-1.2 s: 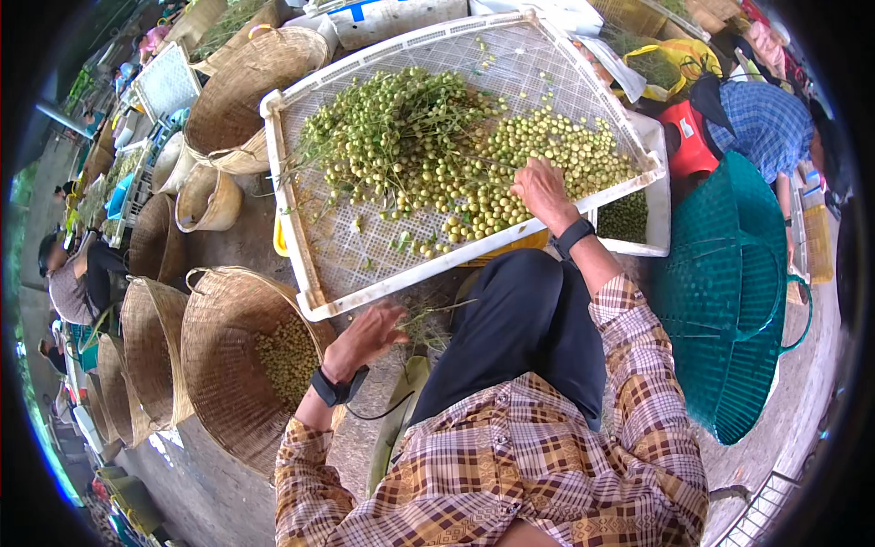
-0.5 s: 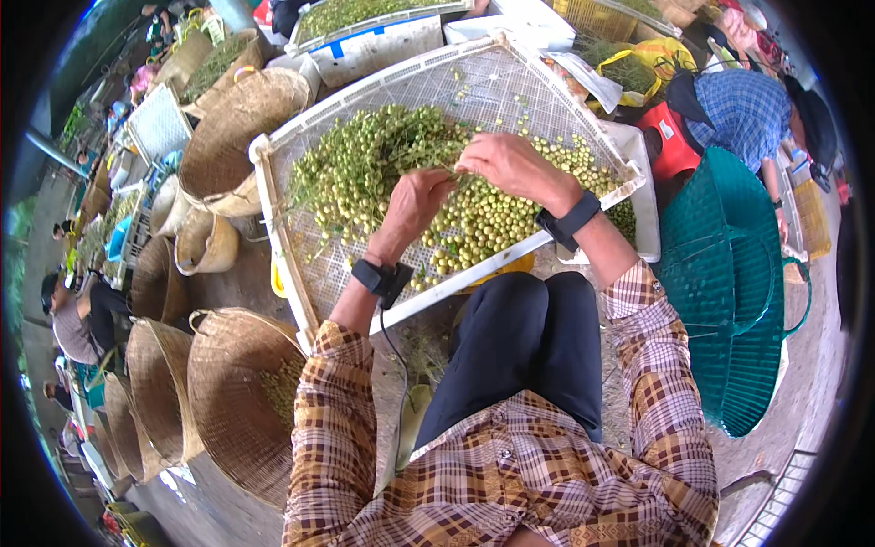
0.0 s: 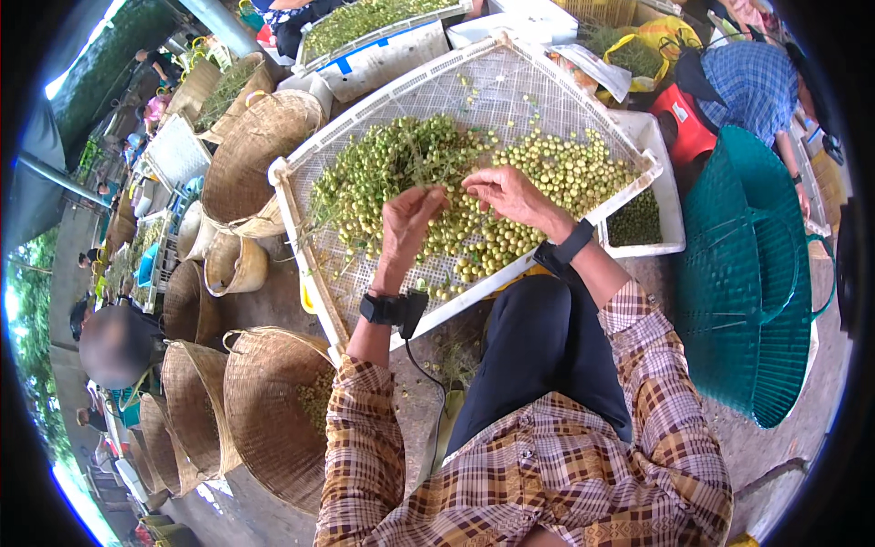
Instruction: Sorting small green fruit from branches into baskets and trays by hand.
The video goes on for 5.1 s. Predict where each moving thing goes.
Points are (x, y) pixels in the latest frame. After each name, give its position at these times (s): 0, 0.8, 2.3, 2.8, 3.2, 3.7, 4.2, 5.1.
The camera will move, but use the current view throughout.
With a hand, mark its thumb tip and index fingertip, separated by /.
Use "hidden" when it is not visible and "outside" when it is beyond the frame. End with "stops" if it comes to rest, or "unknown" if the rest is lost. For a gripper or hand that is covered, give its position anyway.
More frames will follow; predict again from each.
sprig with small green fruit: (440, 182) (427, 179) (423, 186) (416, 194) (439, 184) (421, 179) (424, 177) (431, 209)
left hand: (438, 193)/(445, 191) (396, 178)/(407, 175) (386, 195)/(393, 185) (382, 199)/(394, 194) (396, 196)/(407, 185) (376, 182)/(387, 184) (415, 178)/(425, 177) (433, 205)/(442, 207)
right hand: (472, 192)/(465, 189) (472, 187)/(457, 180) (450, 215)/(453, 208) (422, 210)/(430, 224) (455, 190)/(471, 204) (477, 197)/(471, 176) (428, 195)/(422, 183) (437, 215)/(431, 220)

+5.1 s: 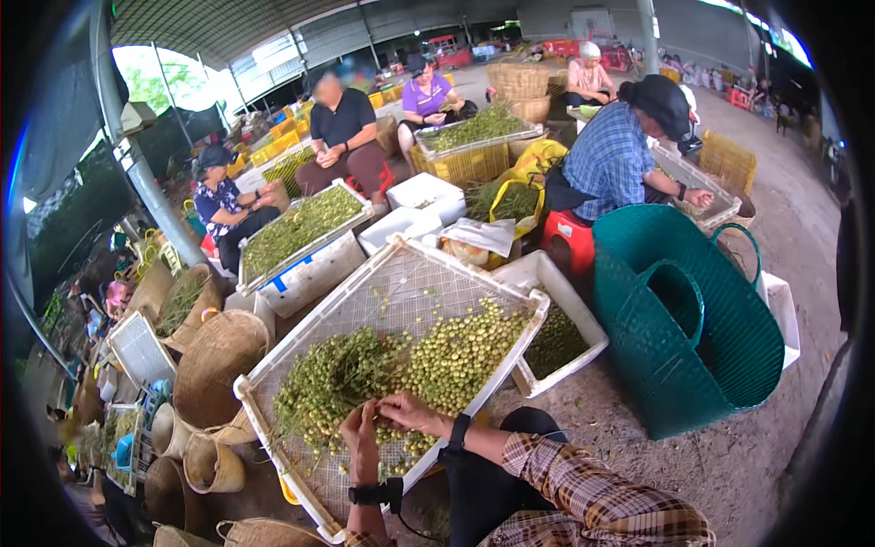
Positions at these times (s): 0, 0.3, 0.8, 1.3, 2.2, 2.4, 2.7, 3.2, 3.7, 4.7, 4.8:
sprig with small green fruit: (373, 405) (380, 402) (379, 399) (380, 401) (373, 406) (374, 411) (371, 404) (370, 409) (374, 402) (377, 387) (378, 387)
left hand: (372, 402)/(381, 402) (372, 407)/(375, 421) (375, 401)/(374, 405) (374, 401)/(378, 412) (364, 403)/(362, 419) (365, 407)/(366, 424) (365, 402)/(366, 417) (360, 403)/(367, 413) (364, 399)/(369, 403) (357, 396)/(362, 397) (369, 392)/(371, 392)
right hand: (380, 408)/(376, 413) (381, 409)/(386, 415) (386, 402)/(382, 412) (388, 399)/(385, 405) (387, 409)/(380, 411) (387, 411)/(382, 413) (383, 412)/(377, 415) (384, 414)/(377, 413) (391, 397)/(382, 402) (400, 391)/(393, 395) (411, 386)/(403, 389)

